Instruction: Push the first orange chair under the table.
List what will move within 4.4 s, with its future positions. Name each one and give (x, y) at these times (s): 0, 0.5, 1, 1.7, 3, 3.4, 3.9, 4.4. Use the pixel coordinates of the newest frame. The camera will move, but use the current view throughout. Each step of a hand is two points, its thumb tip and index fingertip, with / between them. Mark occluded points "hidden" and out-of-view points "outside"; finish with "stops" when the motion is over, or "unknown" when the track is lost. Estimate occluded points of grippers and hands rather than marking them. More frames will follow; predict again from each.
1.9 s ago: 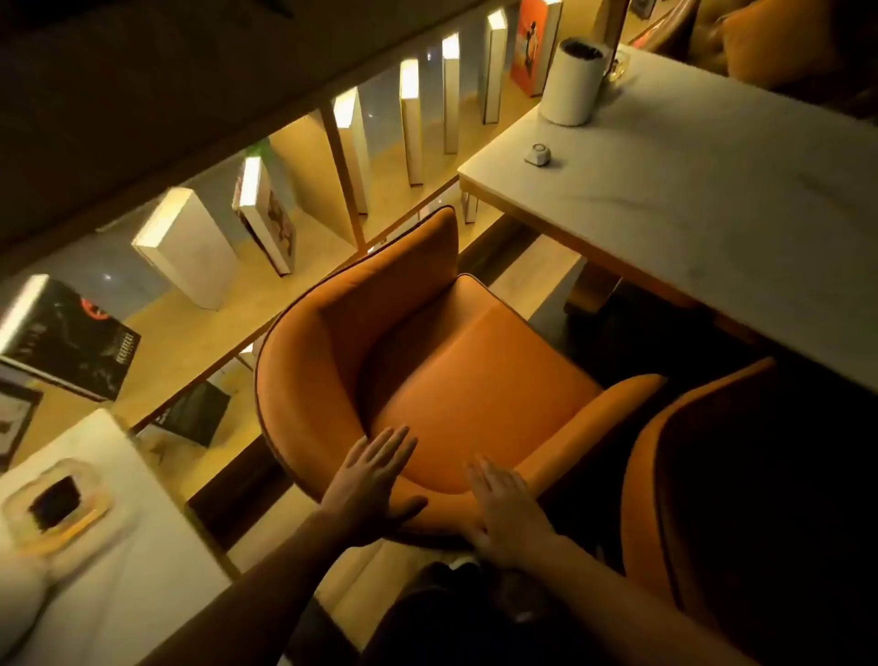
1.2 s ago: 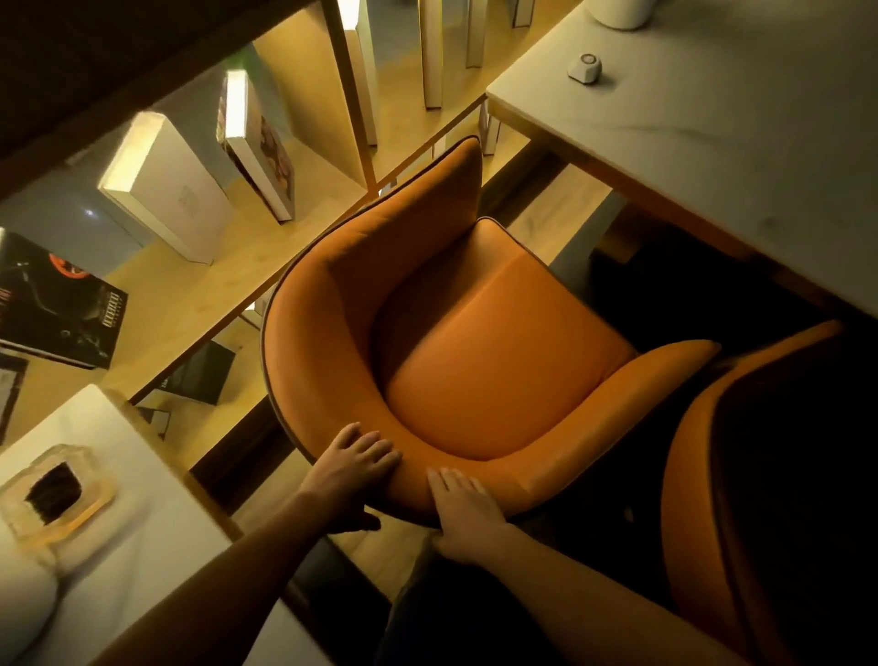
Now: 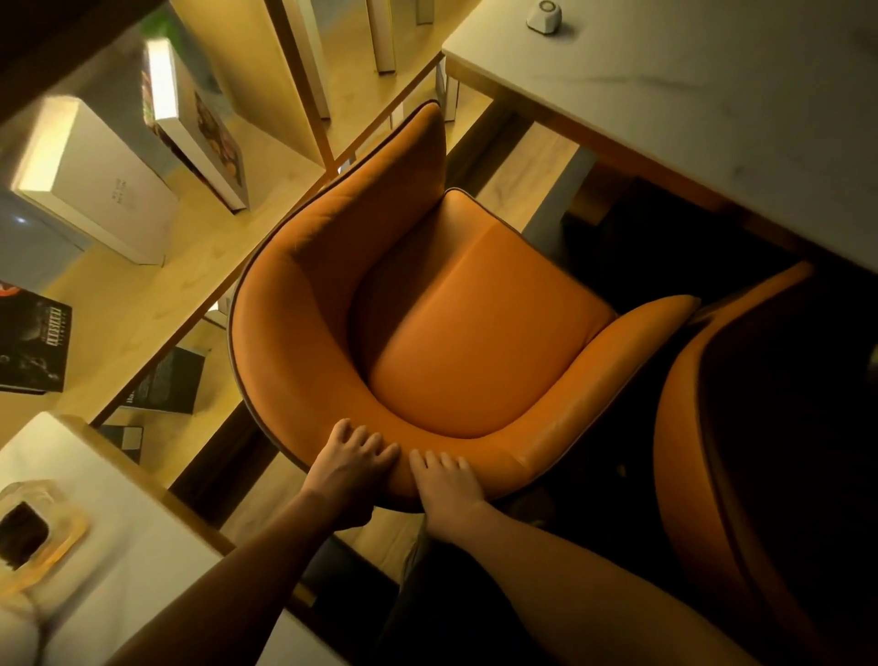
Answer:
orange leather armchair: (436, 320) (436, 320) (437, 319) (440, 321) (451, 311) (449, 298) (451, 285) (454, 288)
left hand: (382, 481)/(397, 437) (383, 484)/(396, 440) (386, 483)/(397, 444) (389, 503)/(401, 448) (571, 473)/(542, 414) (584, 438)/(552, 390) (596, 416)/(564, 368) (598, 418)/(561, 369)
right hand: (428, 506)/(413, 445) (426, 505)/(412, 447) (431, 505)/(417, 460) (520, 508)/(488, 448) (612, 403)/(566, 381) (618, 375)/(574, 359) (620, 352)/(576, 335) (620, 351)/(578, 335)

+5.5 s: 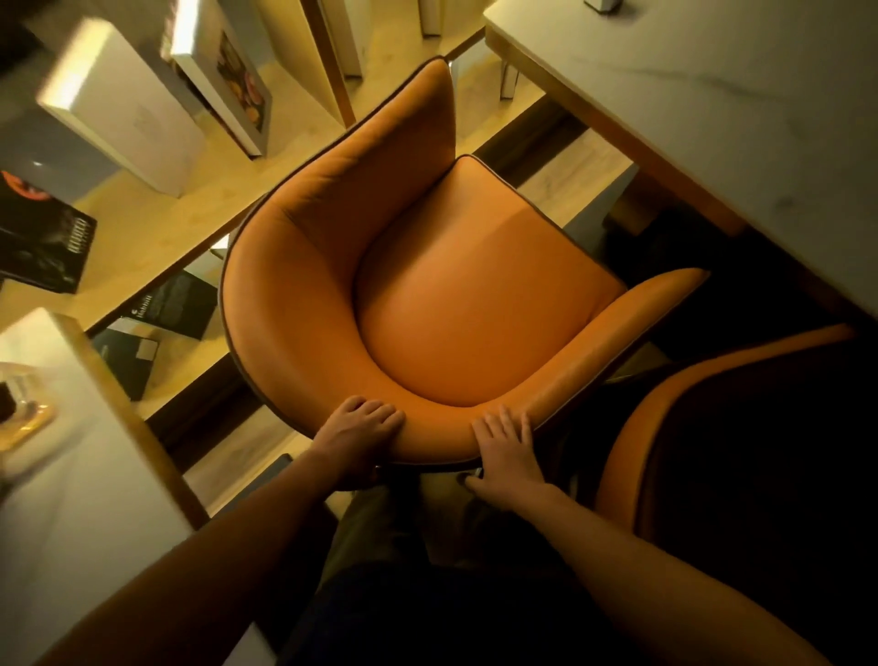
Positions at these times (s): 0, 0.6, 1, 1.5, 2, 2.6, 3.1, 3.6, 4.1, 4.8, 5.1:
orange leather armchair: (436, 282) (404, 280) (415, 285) (407, 275) (395, 267) (403, 269) (408, 259) (421, 247) (435, 232) (454, 209) (455, 208)
left hand: (393, 465)/(408, 407) (309, 437)/(346, 384) (310, 437)/(348, 382) (292, 404)/(338, 370) (290, 372)/(328, 361) (293, 366)/(325, 359) (301, 358)/(332, 347) (315, 340)/(345, 332) (331, 327)/(363, 319) (347, 303)/(382, 294) (346, 311)/(388, 293)
right hand: (459, 474)/(472, 415) (359, 463)/(388, 410) (359, 462)/(384, 408) (305, 437)/(350, 383) (296, 415)/(332, 366) (302, 415)/(333, 369) (302, 400)/(339, 356) (317, 381)/(352, 339) (336, 369)/(366, 323) (352, 339)/(394, 300) (360, 344)/(395, 301)

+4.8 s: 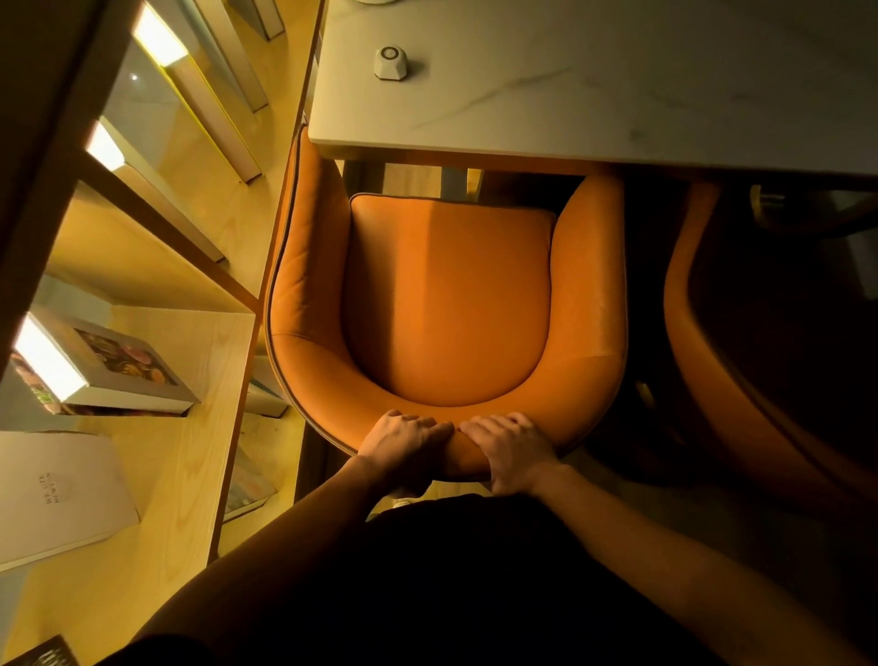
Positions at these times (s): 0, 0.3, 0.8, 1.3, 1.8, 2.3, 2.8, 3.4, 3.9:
orange leather armchair: (446, 309) (447, 309) (448, 306) (447, 308) (447, 308) (447, 307) (446, 296) (448, 287) (447, 287)
left hand: (436, 461)/(451, 425) (440, 468)/(456, 420) (440, 471)/(449, 420) (445, 486)/(442, 410) (442, 470)/(439, 428) (443, 470)/(441, 426) (441, 448)/(440, 407) (437, 429)/(438, 387) (437, 429)/(437, 389)
right hand: (468, 484)/(458, 419) (475, 482)/(460, 420) (480, 477)/(460, 421) (469, 489)/(466, 417) (472, 476)/(465, 424) (474, 472)/(464, 421) (471, 448)/(462, 403) (481, 436)/(461, 386) (484, 436)/(461, 386)

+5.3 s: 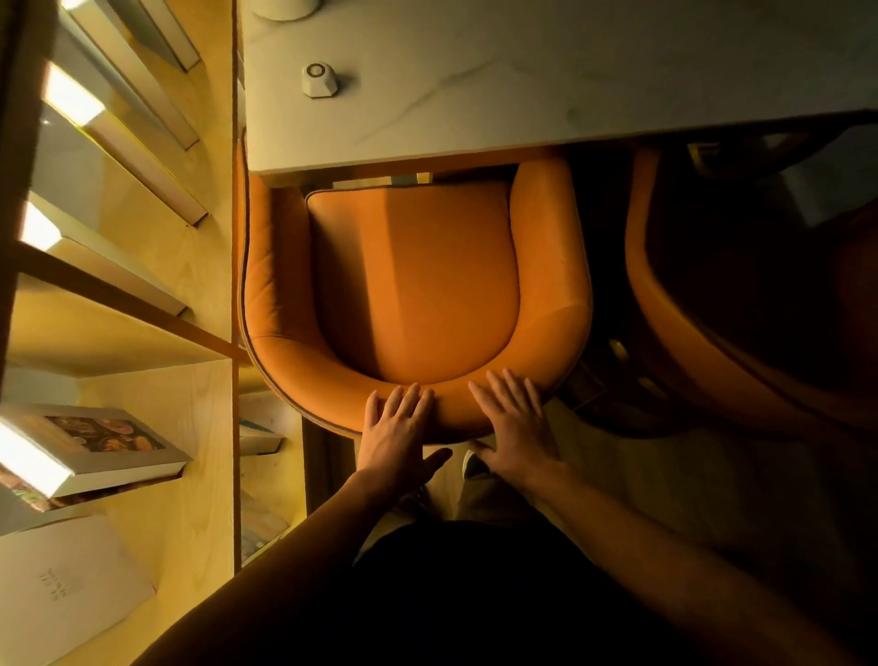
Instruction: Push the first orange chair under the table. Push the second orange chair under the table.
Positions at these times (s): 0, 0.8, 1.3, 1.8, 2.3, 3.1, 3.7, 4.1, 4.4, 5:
orange leather armchair: (775, 288) (775, 288) (775, 288) (755, 289) (744, 291) stops
left hand: (454, 449)/(431, 386) (627, 429)/(606, 363) (778, 422)/(766, 355) (780, 411)/(789, 367) (785, 423)/(793, 379) (780, 418)/(789, 382) (771, 421)/(789, 383) (767, 428)/(794, 375) (779, 411)/(787, 375) (785, 423)/(789, 388)
right hand: (467, 439)/(473, 375) (657, 419)/(690, 382) (816, 422)/(863, 401) (818, 420)/(850, 390) (833, 432)/(837, 387) (837, 447)/(826, 396) (836, 446)/(829, 391) (837, 453)/(829, 385) (844, 451)/(823, 388) (859, 448)/(827, 393)

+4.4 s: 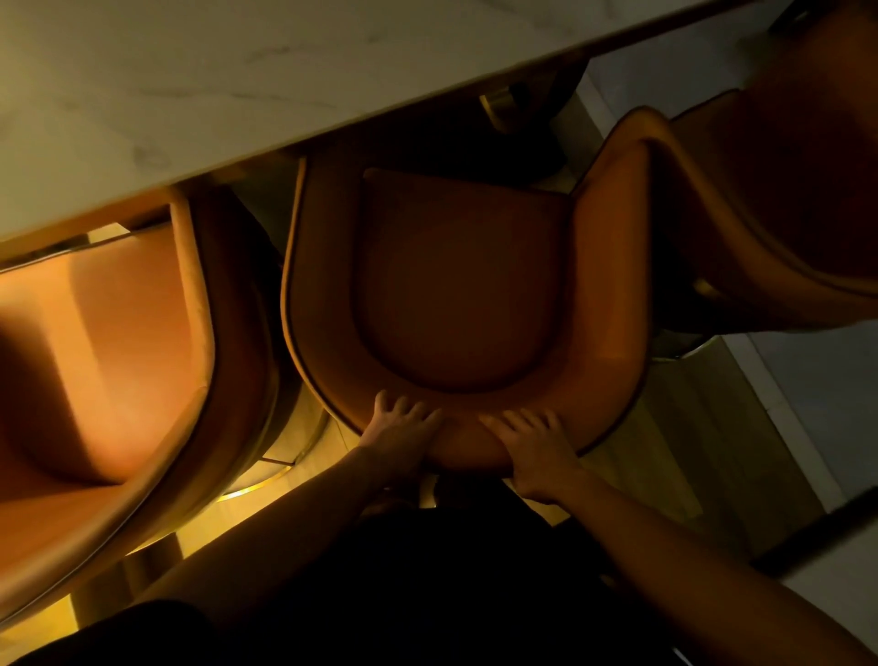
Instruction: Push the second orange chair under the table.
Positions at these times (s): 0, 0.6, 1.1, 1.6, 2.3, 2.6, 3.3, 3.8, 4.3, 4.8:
left hand: (427, 453)/(443, 405) (429, 468)/(445, 421) (434, 479)/(445, 427) (381, 463)/(405, 403) (377, 455)/(400, 401) (396, 463)/(410, 416) (407, 472)/(414, 416) (455, 496)/(462, 420) (482, 495)/(480, 420) (479, 501)/(482, 424)
right hand: (502, 476)/(482, 410) (514, 470)/(482, 416) (516, 480)/(484, 422) (531, 479)/(521, 412) (595, 440)/(549, 404) (610, 425)/(559, 395) (618, 421)/(563, 384) (588, 458)/(547, 397) (534, 485)/(500, 417) (544, 483)/(501, 419)

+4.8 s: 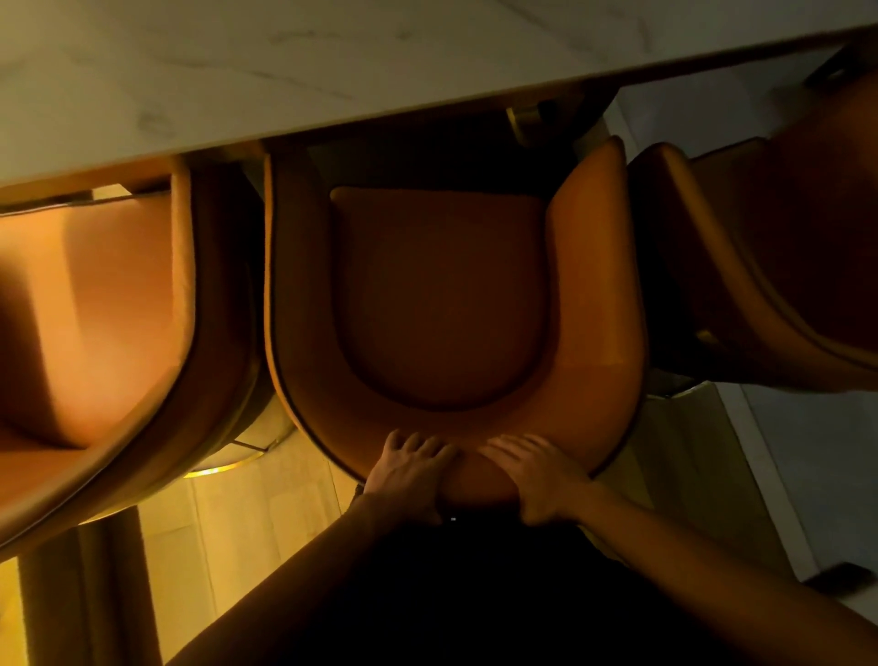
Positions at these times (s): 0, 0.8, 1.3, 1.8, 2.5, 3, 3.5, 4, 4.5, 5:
orange leather armchair: (450, 310) (479, 313) (482, 313) (490, 308) (473, 294) (464, 284) (465, 271) (464, 270) (467, 271) (461, 277)
left hand: (442, 522)/(457, 443) (491, 514)/(480, 445) (525, 496)/(501, 437) (525, 483)/(498, 437) (505, 453)/(481, 419) (505, 432)/(484, 401) (512, 409)/(492, 381) (520, 415)/(498, 378) (531, 425)/(502, 383) (527, 430)/(499, 385)
right hand: (511, 512)/(477, 441) (547, 495)/(511, 438) (577, 459)/(533, 428) (573, 442)/(527, 427) (561, 417)/(514, 410) (557, 400)/(515, 393) (562, 378)/(519, 371) (562, 383)/(521, 364) (565, 398)/(525, 361) (564, 396)/(524, 361)

